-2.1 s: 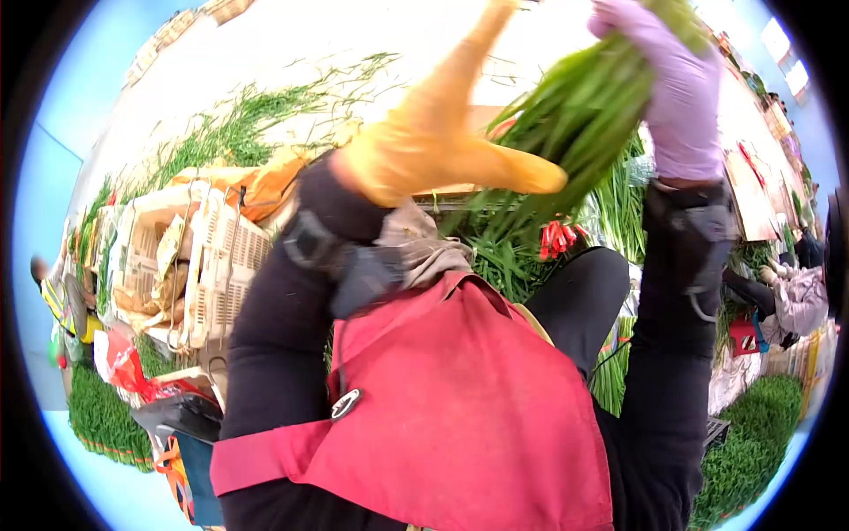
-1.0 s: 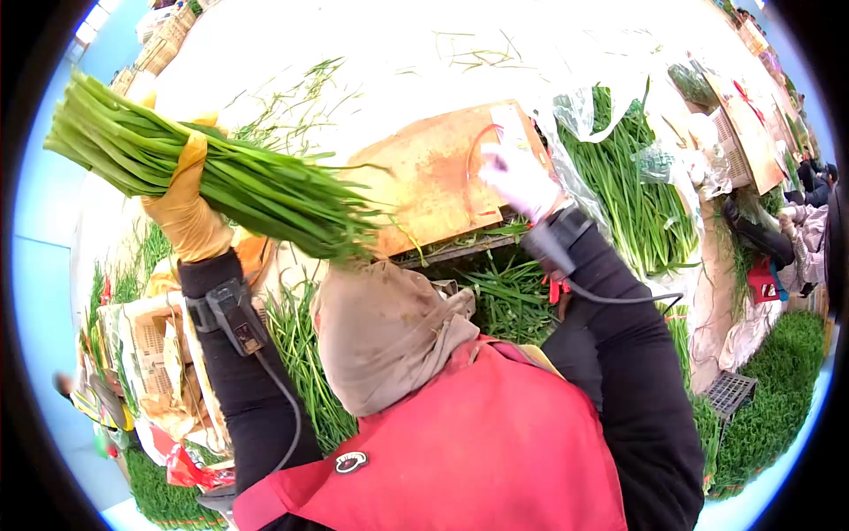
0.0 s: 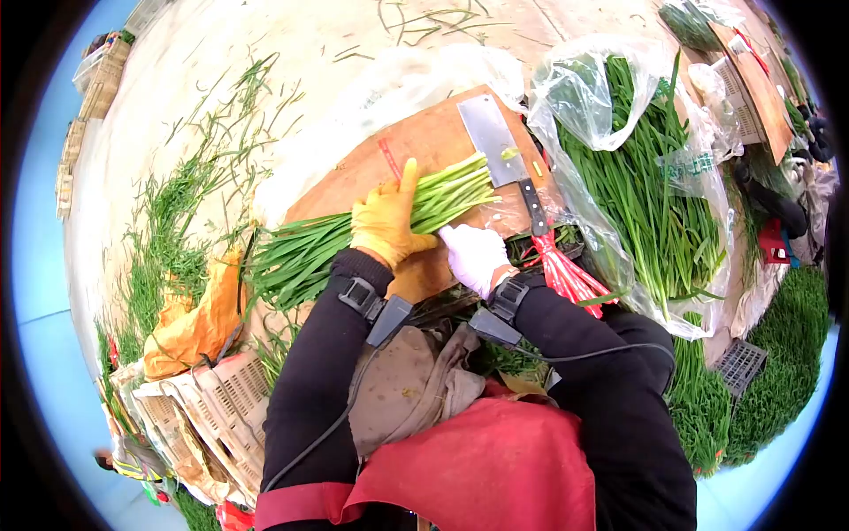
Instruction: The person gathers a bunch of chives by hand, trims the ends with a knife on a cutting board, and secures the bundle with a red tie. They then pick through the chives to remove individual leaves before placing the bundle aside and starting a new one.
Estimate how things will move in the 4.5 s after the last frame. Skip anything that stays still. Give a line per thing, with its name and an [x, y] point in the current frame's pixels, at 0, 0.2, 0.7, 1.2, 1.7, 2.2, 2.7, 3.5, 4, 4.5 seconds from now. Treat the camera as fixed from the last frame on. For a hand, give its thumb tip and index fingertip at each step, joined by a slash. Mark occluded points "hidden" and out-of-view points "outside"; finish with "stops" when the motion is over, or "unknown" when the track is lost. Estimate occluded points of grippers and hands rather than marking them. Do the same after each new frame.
bunch of green chives: [371, 226] [370, 229] [370, 216] [371, 212] stops
left hand: [430, 241]/[408, 162] [424, 240]/[395, 168] [427, 241]/[400, 171] [425, 253]/[403, 176] [433, 260]/[410, 181] [442, 253]/[411, 180] [443, 250]/[411, 179] [435, 248]/[409, 179] stops
right hand: [456, 245]/[446, 230] [450, 249]/[443, 237] [655, 269]/[654, 264] [658, 286]/[659, 293] [696, 260]/[721, 235] [698, 252]/[718, 225] [691, 259]/[713, 233] [697, 257]/[721, 226] [707, 250]/[725, 217] [703, 260]/[706, 250]

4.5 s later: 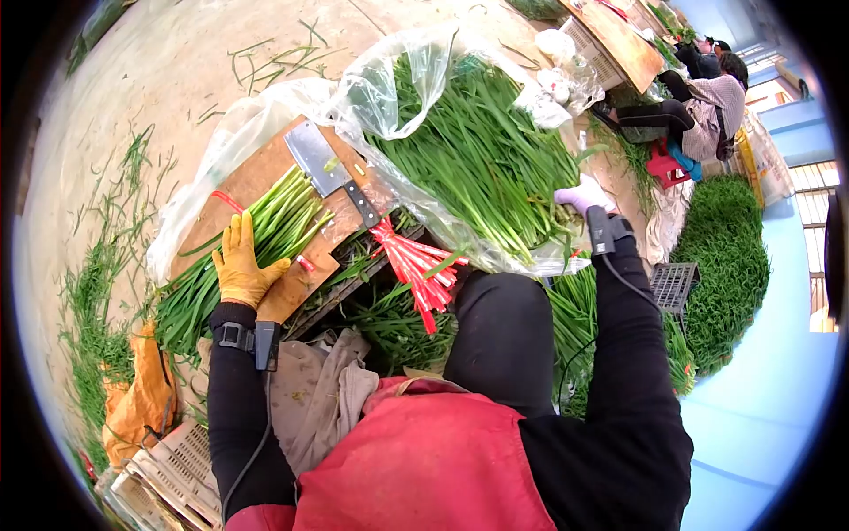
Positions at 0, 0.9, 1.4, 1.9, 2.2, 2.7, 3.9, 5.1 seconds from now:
bunch of green chives: [245, 250] [243, 250] [236, 257] [228, 265] [250, 256] stops
bunch of green chives: hidden [530, 171] [549, 156] [617, 130] [644, 156] [366, 352] [249, 467] [281, 477]
right hand: [556, 195]/[558, 186] [544, 200]/[552, 178] [557, 192]/[560, 173] [635, 235]/[631, 203] [657, 314]/[653, 265] [504, 444]/[486, 402] [418, 442]/[390, 427] [413, 457]/[378, 439]

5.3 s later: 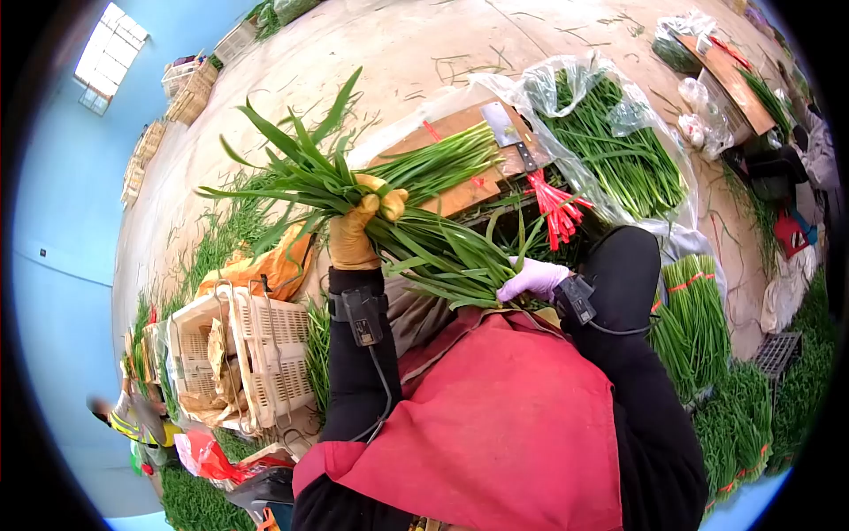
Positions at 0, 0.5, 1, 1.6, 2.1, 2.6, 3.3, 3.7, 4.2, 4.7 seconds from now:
bunch of green chives: [405, 236] [415, 221] [360, 202] [379, 201] [358, 206] [378, 211] [381, 200] [363, 200] [382, 210] [360, 218]
left hand: [375, 204]/[378, 184] [376, 178]/[382, 175] [270, 164]/[285, 160] [299, 152]/[317, 157] [235, 169]/[263, 167] [272, 186]/[300, 188] [270, 180]/[297, 179] [251, 181]/[273, 178] [233, 182]/[268, 181] [218, 202]/[253, 191]
right hand: [500, 298]/[477, 272] [543, 201]/[528, 214] [532, 251]/[533, 228] [478, 260]/[477, 252] [517, 229]/[497, 201] [535, 211]/[514, 187] [491, 272]/[483, 281] [561, 278]/[562, 287] [487, 220]/[474, 207] [508, 265]/[470, 240]

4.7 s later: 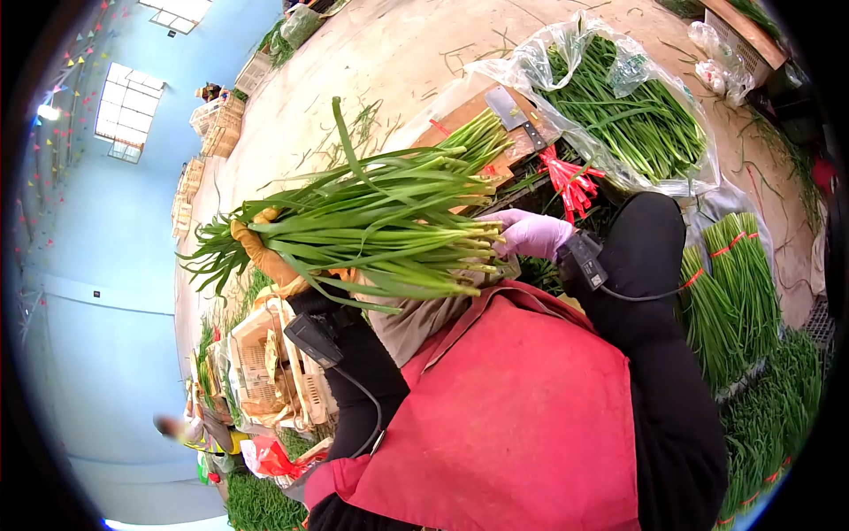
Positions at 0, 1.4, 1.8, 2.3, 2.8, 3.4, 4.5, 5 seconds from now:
bunch of green chives: [352, 226] [348, 227] [336, 240] [340, 239] [343, 240] [336, 246] [343, 241] [344, 244]
left hand: [232, 232]/[258, 219] [256, 246]/[276, 229] [239, 268]/[255, 250] [241, 269]/[262, 252] [243, 270]/[261, 252] [239, 272]/[255, 261] [245, 262]/[278, 258] [251, 259]/[268, 253]
right hand: [493, 250]/[460, 230] [452, 224]/[447, 219] [523, 226]/[529, 224] [460, 230]/[445, 195] [465, 235]/[452, 225] [496, 239]/[496, 236] [475, 242]/[459, 225] [488, 216]/[478, 218]

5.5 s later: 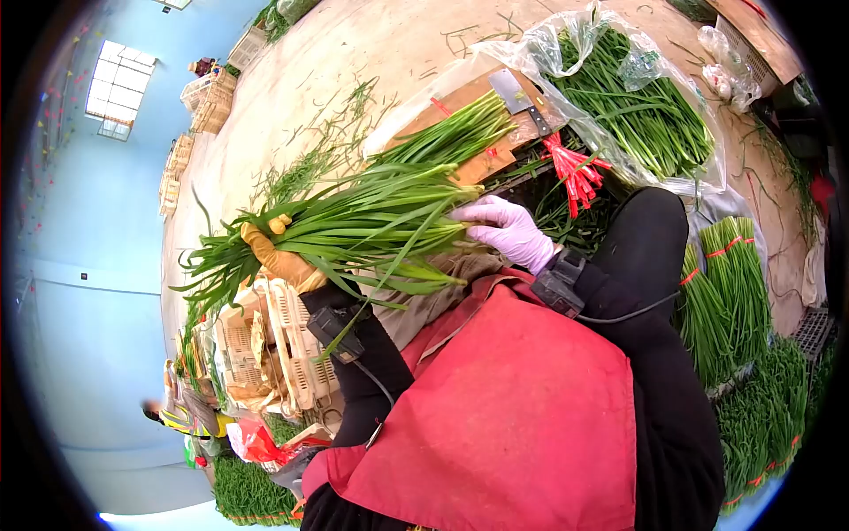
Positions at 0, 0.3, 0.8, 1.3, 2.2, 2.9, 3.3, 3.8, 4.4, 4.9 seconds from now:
bunch of green chives: [342, 228] [342, 230] [347, 227] [347, 224] [339, 235] [330, 247] [332, 247] [329, 261] [332, 271] [334, 256]
left hand: [241, 234]/[267, 230] [242, 235]/[264, 228] [244, 231]/[268, 225] [255, 225]/[274, 220] [245, 252]/[268, 243] [229, 265]/[248, 250] [236, 261]/[255, 244] [227, 281]/[245, 270] [230, 294]/[246, 288] [209, 263]/[232, 261]
right hand: [471, 237]/[456, 213] [515, 211]/[503, 208] [476, 207]/[468, 195] [456, 209]/[448, 202] [452, 224]/[445, 194] [537, 237]/[537, 226] [463, 217]/[458, 214] [511, 227]/[509, 217] [502, 226]/[507, 222] [458, 231]/[444, 235]

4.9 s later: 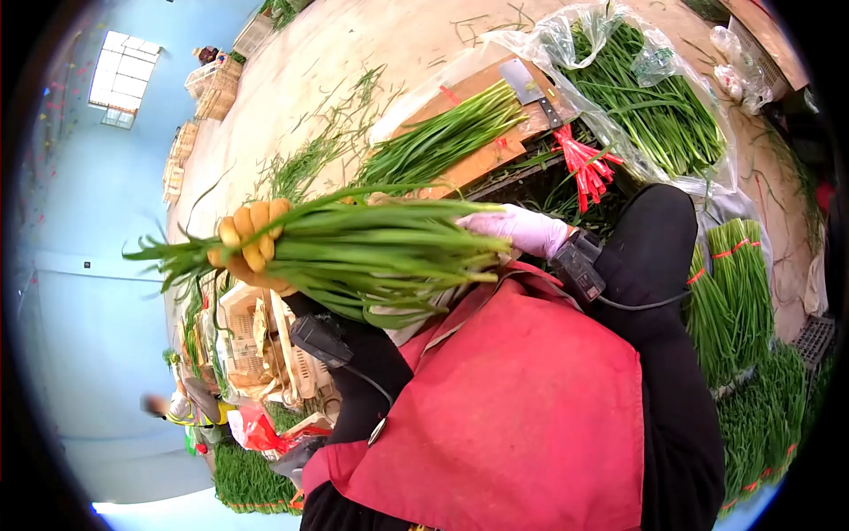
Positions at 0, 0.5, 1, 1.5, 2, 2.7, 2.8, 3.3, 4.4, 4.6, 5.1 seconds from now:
bunch of green chives: [338, 250] [316, 179] [444, 280] [435, 272] [453, 275] [447, 290] [444, 296] [445, 288] [471, 263] [475, 253] [481, 250]
left hand: [208, 257]/[232, 254] [211, 185]/[251, 183] [408, 373]/[429, 356] [359, 262]/[363, 239] [461, 220]/[456, 219] [449, 203]/[465, 179] [435, 187]/[446, 170] [380, 213]/[388, 206] [465, 216]/[490, 215] [492, 255]/[513, 228] [496, 253]/[508, 234]
right hand: [467, 224]/[452, 227] [466, 233]/[441, 247] [514, 176]/[470, 190] [484, 174]/[449, 177] [473, 202]/[463, 183] [483, 208]/[468, 194] [488, 208]/[470, 194] [523, 200]/[487, 174] [520, 216]/[495, 183] [514, 209]/[490, 180] [530, 183]/[521, 172]

